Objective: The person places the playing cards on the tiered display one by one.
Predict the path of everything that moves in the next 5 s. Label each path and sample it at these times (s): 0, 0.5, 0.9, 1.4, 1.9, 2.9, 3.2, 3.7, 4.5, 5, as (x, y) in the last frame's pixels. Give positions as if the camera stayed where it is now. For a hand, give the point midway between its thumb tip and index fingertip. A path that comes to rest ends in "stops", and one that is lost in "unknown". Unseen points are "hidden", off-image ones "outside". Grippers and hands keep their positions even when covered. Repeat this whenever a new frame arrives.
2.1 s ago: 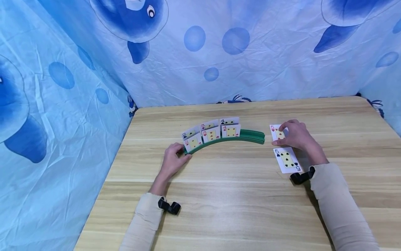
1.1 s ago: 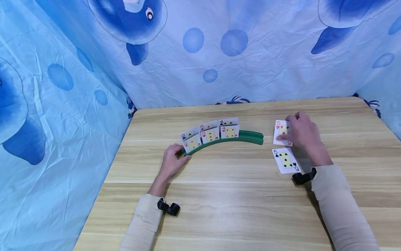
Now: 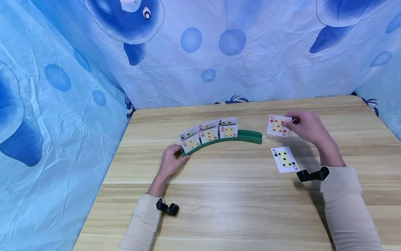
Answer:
five of hearts playing card: (279, 125) (268, 121) (257, 120) (251, 123) stops
right hand: (282, 122) (271, 116) (260, 115) (253, 117) (251, 119) (267, 122) (275, 130) (280, 146) (279, 162) (278, 163)

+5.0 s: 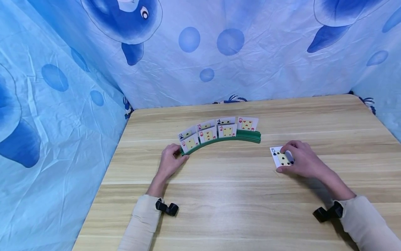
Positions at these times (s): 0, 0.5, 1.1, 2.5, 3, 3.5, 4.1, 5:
five of spades playing card: (284, 158) (283, 158) (283, 158) (285, 156) (293, 156) (293, 153) (284, 140) (259, 128)
right hand: (277, 162) (277, 163) (276, 164) (282, 154) (292, 152) (296, 149) (289, 136) (263, 122)

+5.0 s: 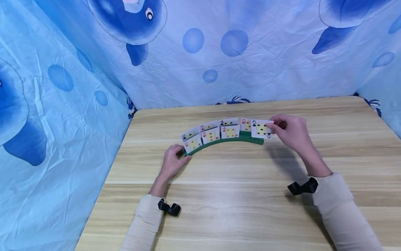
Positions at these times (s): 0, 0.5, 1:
five of spades playing card: (262, 129) (253, 131) (252, 133)
right hand: (266, 123) (259, 126) (257, 129)

